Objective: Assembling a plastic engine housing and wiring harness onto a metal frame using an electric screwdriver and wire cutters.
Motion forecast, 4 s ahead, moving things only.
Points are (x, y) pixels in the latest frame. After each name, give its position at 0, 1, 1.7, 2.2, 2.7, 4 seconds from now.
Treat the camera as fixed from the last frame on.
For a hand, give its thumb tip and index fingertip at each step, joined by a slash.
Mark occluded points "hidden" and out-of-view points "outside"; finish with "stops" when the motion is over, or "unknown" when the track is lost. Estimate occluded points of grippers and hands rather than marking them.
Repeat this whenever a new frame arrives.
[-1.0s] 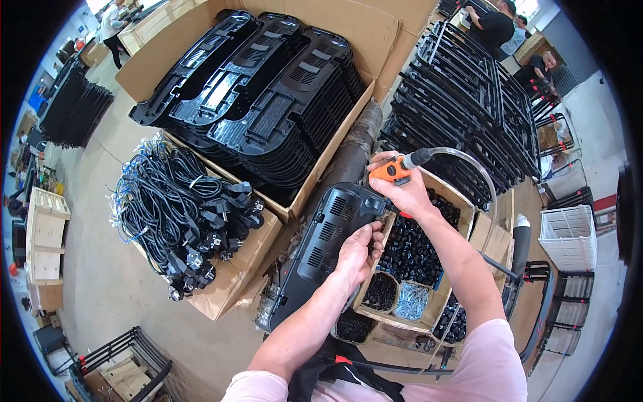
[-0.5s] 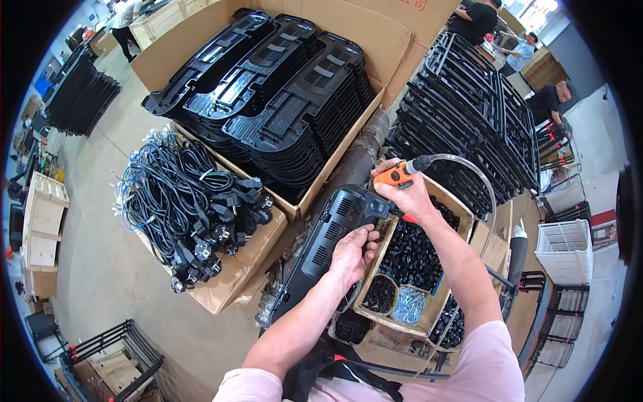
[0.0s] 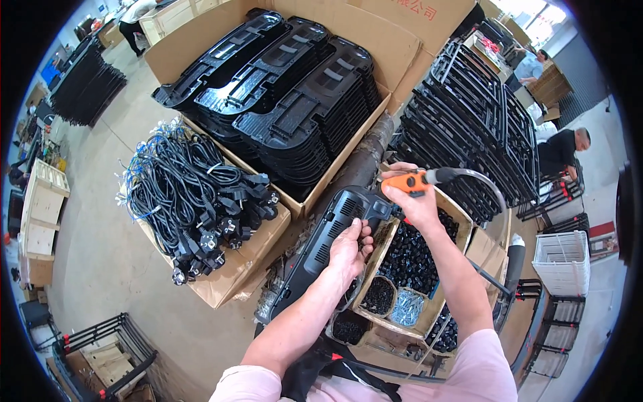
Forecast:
orange electric screwdriver: (409, 182) (377, 185) (362, 184) (358, 180) (421, 190) (383, 390)
handful of small black screws: (361, 242) (355, 251) (342, 299) (327, 310) (318, 318) hidden
left hand: (355, 220)/(364, 223) (347, 236)/(360, 238) (337, 282)/(350, 283) (321, 293)/(334, 293) (311, 304)/(324, 303) (357, 353)/(341, 343)
right hand: (386, 190)/(391, 170) (354, 196)/(360, 171) (342, 198)/(343, 183) (341, 197)/(340, 181) (397, 198)/(403, 173) (386, 384)/(387, 380)

